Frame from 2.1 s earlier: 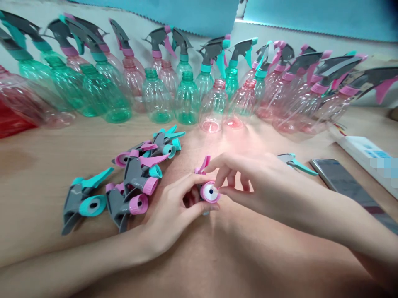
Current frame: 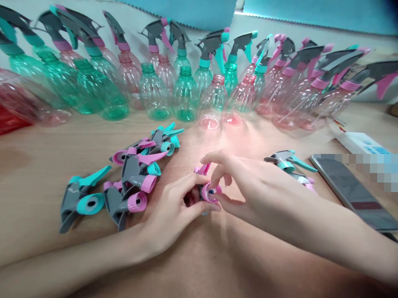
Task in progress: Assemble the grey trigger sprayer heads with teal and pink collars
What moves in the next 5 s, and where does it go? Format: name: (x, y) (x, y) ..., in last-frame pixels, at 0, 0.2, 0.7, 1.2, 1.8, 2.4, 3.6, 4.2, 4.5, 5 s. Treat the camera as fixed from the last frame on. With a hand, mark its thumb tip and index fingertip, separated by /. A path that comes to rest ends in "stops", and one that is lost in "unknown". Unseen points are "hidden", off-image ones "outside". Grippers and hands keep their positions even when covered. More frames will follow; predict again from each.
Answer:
grey sprayer head with pink collar: (206, 190) (207, 189) (205, 188) (208, 191) (217, 204) (252, 215) (315, 198) (318, 201) stops
grey sprayer head with teal collar: (162, 142) (162, 142) (162, 142) (162, 142) (162, 142) (162, 142) (162, 142) (162, 142) (166, 149) (178, 171)
left hand: (210, 204)/(214, 194) (206, 204)/(212, 198) (209, 202)/(214, 191) (219, 205)/(217, 191) (220, 210)/(220, 187) (236, 219)/(250, 187) (196, 204)/(207, 200) (162, 153)/(164, 141) (171, 156)/(175, 148) (198, 182)/(197, 165)
right hand: (217, 195)/(213, 184) (215, 198)/(216, 194) (223, 198)/(210, 191) (226, 189)/(222, 190) (225, 226)/(224, 200) (239, 219)/(237, 198) (292, 200)/(284, 185) (200, 193)/(193, 176) (201, 192)/(191, 177) (209, 192)/(206, 180)

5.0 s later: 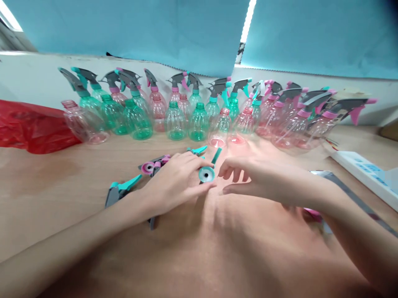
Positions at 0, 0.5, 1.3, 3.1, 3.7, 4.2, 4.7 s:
grey sprayer head with teal collar: (205, 171) (209, 204) (210, 198) (206, 199) (206, 197) (206, 198) (208, 201)
left hand: (214, 184)/(213, 171) (213, 215)/(219, 202) (218, 212)/(217, 200) (216, 210)/(211, 200) (213, 207)/(211, 201) (214, 207)/(210, 204) (215, 210)/(212, 205)
right hand: (223, 191)/(220, 183) (222, 207)/(217, 210) (223, 200)/(226, 203) unknown

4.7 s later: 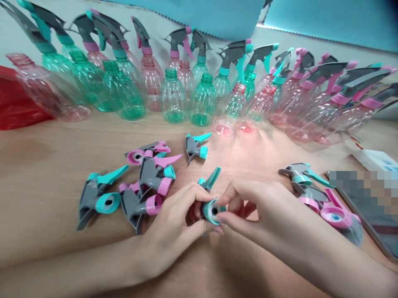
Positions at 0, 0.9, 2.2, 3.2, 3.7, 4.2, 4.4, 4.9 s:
left hand: (218, 219)/(215, 212) (216, 223)/(219, 217) (217, 214)/(216, 195) (216, 212)/(217, 196) (216, 213)/(216, 196) (218, 218)/(219, 206) (220, 219)/(223, 204) (221, 220)/(223, 202)
right hand: (225, 215)/(218, 213) (226, 214)/(224, 218) (230, 204)/(227, 212) (232, 204)/(228, 207) (230, 209)/(230, 212) (224, 208)/(224, 218) (233, 209)/(239, 223) (231, 209)/(234, 218)

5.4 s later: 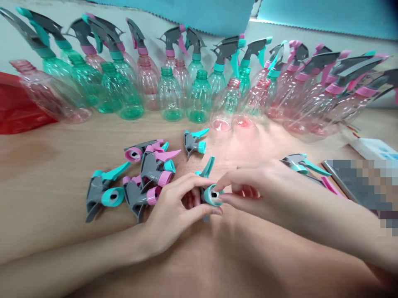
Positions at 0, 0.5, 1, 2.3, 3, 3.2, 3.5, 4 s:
grey sprayer head with teal collar: (208, 191) (221, 189) (336, 168) hidden (316, 186) stops
grey sprayer head with teal collar: (194, 142) (194, 142) (195, 145) (208, 162) (211, 188) (210, 189) (208, 188) (206, 189)
left hand: (219, 206)/(218, 189) (216, 208)/(221, 179) (201, 167)/(208, 149) (212, 172)/(223, 164) (210, 199)/(222, 192) (208, 198)/(220, 191) (199, 199)/(218, 192) (204, 197)/(216, 190)
right hand: (225, 198)/(225, 202) (224, 207)/(221, 194) (338, 182)/(328, 166) (234, 172)/(228, 177) (226, 201)/(233, 193) (223, 201)/(230, 190) (230, 201)/(234, 198) (223, 196)/(226, 191)

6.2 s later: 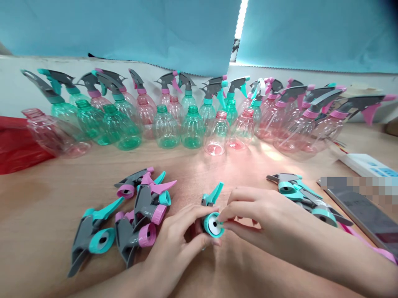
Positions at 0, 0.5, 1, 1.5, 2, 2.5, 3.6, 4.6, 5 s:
grey sprayer head with teal collar: (211, 220) (210, 220) (210, 220) (209, 219) (210, 218) (219, 218) (289, 197) (262, 184) (262, 184)
grey sprayer head with pink collar: (147, 204) (147, 204) (147, 204) (147, 204) (147, 204) (147, 204) (147, 204) (144, 210) (157, 225)
left hand: (213, 234)/(222, 212) (210, 235)/(222, 215) (210, 233)/(222, 215) (216, 234)/(219, 215) (215, 233)/(221, 208) (220, 234)/(228, 217) (282, 199)/(301, 199) (144, 223)/(171, 210) (165, 228)/(181, 207)
right hand: (227, 223)/(221, 233) (232, 227)/(221, 227) (222, 229)/(213, 224) (229, 224)/(231, 241) (225, 222)/(217, 227) (244, 285)/(240, 292) (285, 181)/(271, 178) (200, 224)/(197, 220) (211, 219)/(205, 216)

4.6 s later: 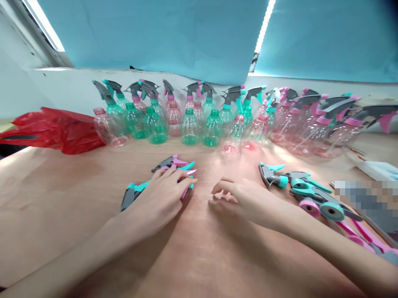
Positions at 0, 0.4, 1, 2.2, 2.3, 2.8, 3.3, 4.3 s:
grey sprayer head with pink collar: (179, 182) (192, 189) (240, 208) (233, 202) (232, 203) (233, 208) (233, 205) (227, 204)
left hand: (176, 193)/(196, 188) (194, 196)/(207, 182) (243, 220)/(253, 213) (231, 212)/(238, 210) (226, 210)/(235, 211) (239, 227)/(241, 210) (239, 223)/(241, 208) (223, 217)/(236, 209)
right hand: (220, 200)/(216, 199) (231, 193)/(225, 192) (264, 206)/(263, 206) (253, 211)/(262, 214) (250, 213)/(260, 215) (248, 218)/(258, 208) (242, 215)/(255, 210) (243, 209)/(240, 209)

